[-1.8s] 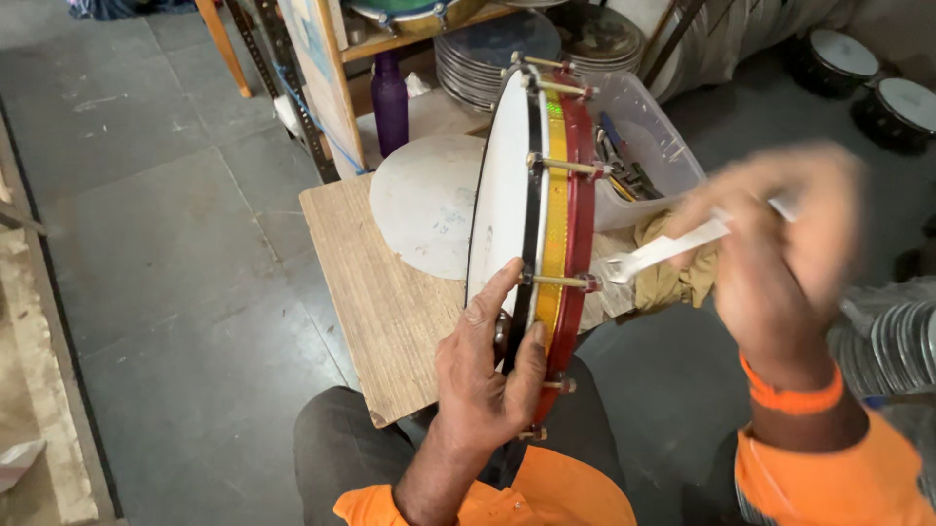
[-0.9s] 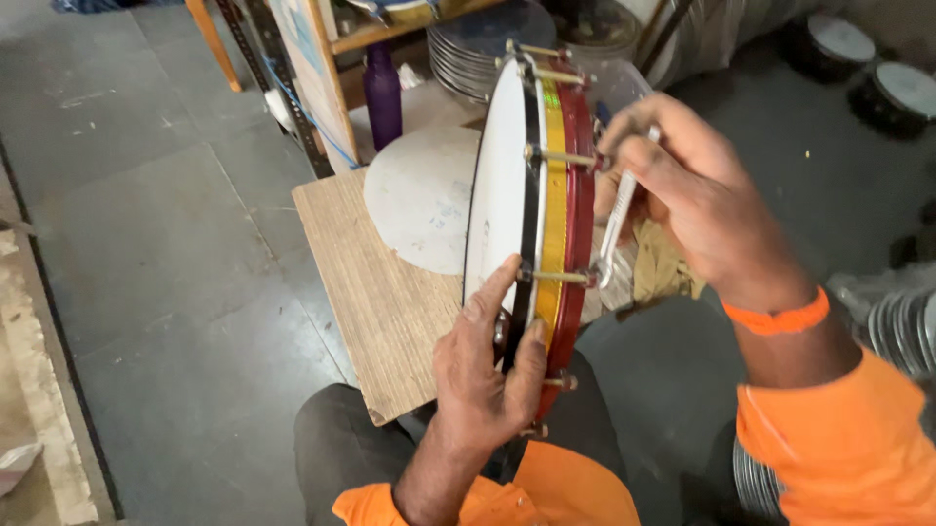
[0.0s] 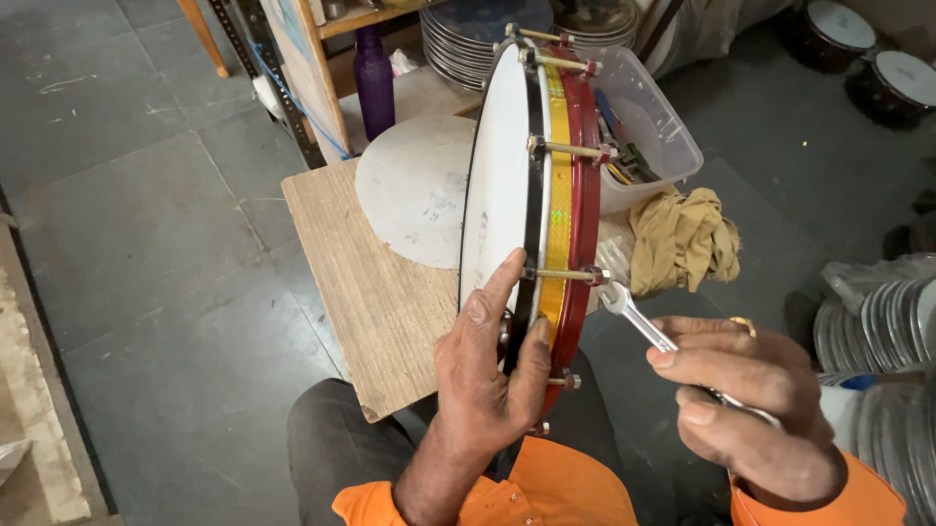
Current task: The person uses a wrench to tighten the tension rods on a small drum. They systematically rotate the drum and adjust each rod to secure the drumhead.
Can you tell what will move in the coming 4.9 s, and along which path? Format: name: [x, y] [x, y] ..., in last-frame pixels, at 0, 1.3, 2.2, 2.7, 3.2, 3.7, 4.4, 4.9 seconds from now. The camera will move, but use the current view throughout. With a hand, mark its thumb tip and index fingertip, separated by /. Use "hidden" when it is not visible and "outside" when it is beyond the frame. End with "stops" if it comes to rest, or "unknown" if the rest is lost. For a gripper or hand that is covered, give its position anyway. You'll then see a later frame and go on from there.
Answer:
red and yellow drum with white head: [535, 225] [536, 222] [535, 240] [562, 256] [569, 249] [575, 240] [557, 241] [554, 242]
silver open-ended wrench: [680, 358] [651, 342] [633, 194] [643, 210] [654, 215] [659, 214] [707, 321] [623, 354]
dark steel wrench: [505, 329] [503, 323] [392, 292] [483, 230] [523, 202] [559, 176] [549, 182] [551, 184]
left hand: [539, 327]/[485, 269] [536, 313]/[504, 256] [364, 280]/[428, 281] [452, 213]/[480, 245] [521, 170]/[537, 203] [566, 177]/[564, 204] [575, 192]/[575, 196] [585, 186]/[574, 205]
right hand: [658, 392]/[685, 387] [622, 375]/[640, 380] [669, 136]/[646, 166] [680, 151]/[653, 172] [686, 162]/[653, 183] [689, 164]/[652, 185] [700, 336]/[721, 327] [593, 371]/[601, 397]

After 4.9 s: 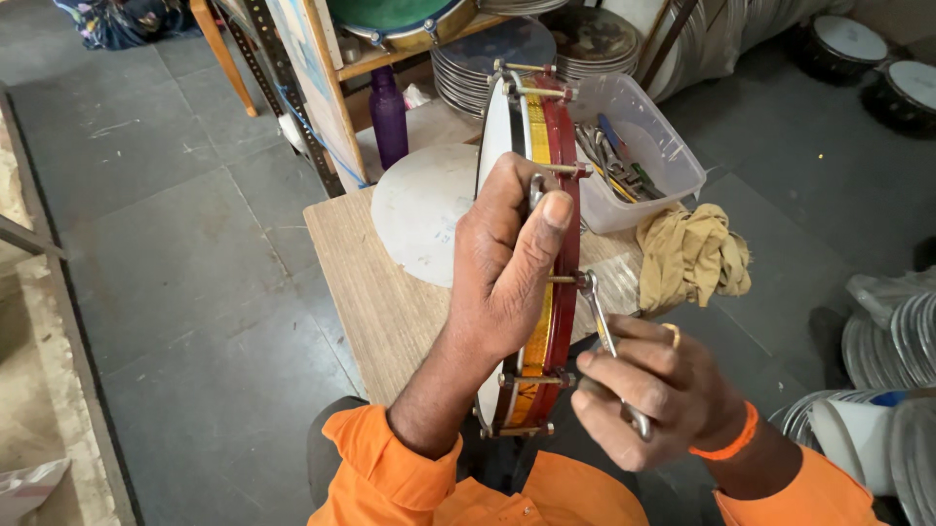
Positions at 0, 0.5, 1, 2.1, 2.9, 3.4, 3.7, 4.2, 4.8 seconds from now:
red and yellow drum with white head: [538, 248] [537, 249] [527, 246] [533, 226] [527, 254] [537, 264] [539, 271] [533, 251] [533, 241]
silver open-ended wrench: [613, 355] [604, 207] [655, 338] [611, 354] [657, 295] [602, 338] [615, 340] [717, 340] [661, 332]
dark steel wrench: [534, 196] [546, 184] [540, 187] [546, 194] [552, 347] [550, 428] [448, 322] [502, 330] [504, 336]
left hand: [562, 197]/[558, 216] [560, 190]/[559, 205] [560, 190]/[559, 203] [570, 196]/[562, 220] [594, 364]/[561, 338] [567, 416]/[545, 412] [509, 330]/[477, 298] [533, 322]/[501, 272] [531, 323]/[504, 269]
right hand: [587, 373]/[590, 395] [605, 143]/[587, 148] [634, 363]/[647, 363] [584, 401]/[584, 397] [671, 236]/[644, 234] [590, 290]/[556, 294] [602, 284]/[561, 284] [732, 337]/[739, 324] [636, 303]/[624, 293]

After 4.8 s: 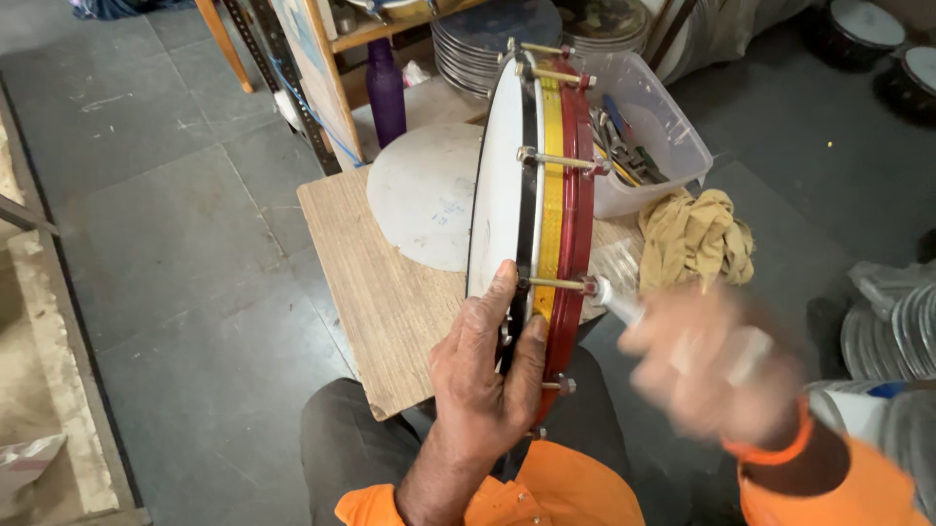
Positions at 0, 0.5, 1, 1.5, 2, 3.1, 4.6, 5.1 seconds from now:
red and yellow drum with white head: [535, 234] [534, 233] [533, 227] [530, 225] [522, 242] [558, 250] [568, 252] [546, 253]
silver open-ended wrench: [670, 333] [699, 340] [636, 378] [612, 375] [675, 217] hidden [617, 338] [689, 355]
dark steel wrench: [505, 333] [499, 327] [500, 326] [499, 327] [485, 329] [523, 288] [562, 200] [555, 202]
left hand: [532, 320]/[505, 264] [530, 317]/[500, 262] [536, 317]/[504, 260] [535, 318]/[497, 267] [522, 317]/[489, 267] [508, 209]/[528, 238] [550, 214]/[566, 237] [590, 202]/[573, 228]
right hand: [644, 302]/[631, 291] [700, 357]/[714, 344] [610, 410]/[617, 411] [581, 419]/[583, 423] [690, 171]/[688, 152] [581, 348]/[587, 326] [591, 348]/[593, 320] [674, 381]/[691, 379]

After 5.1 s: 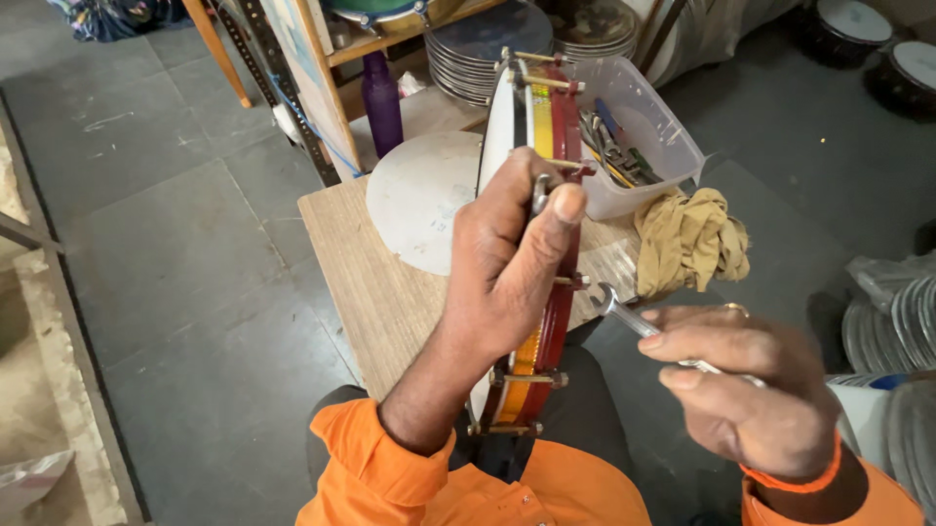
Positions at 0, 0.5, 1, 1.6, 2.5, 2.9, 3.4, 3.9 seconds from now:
red and yellow drum with white head: [532, 245] [524, 236] [512, 241] [519, 230] [520, 224] [507, 216] [511, 233] [521, 227]
silver open-ended wrench: [676, 345] [609, 365] [713, 253] [618, 360] [635, 364] [670, 340] [713, 311] [650, 357]
dark steel wrench: [540, 196] [552, 200] [536, 195] [557, 202] [556, 198] [558, 193] [565, 193] [566, 196]
left hand: [571, 195]/[559, 221] [586, 194]/[567, 229] [565, 194]/[556, 215] [589, 194]/[571, 228] [587, 195]/[569, 228] [583, 199]/[575, 220] [589, 201]/[574, 215] [597, 203]/[576, 225]
right hand: [662, 370]/[677, 368] [585, 410]/[587, 419] [741, 238]/[737, 245] [584, 401]/[589, 394] [617, 406]/[629, 402] [655, 207]/[642, 219] [746, 327]/[735, 324] [625, 399]/[648, 397]

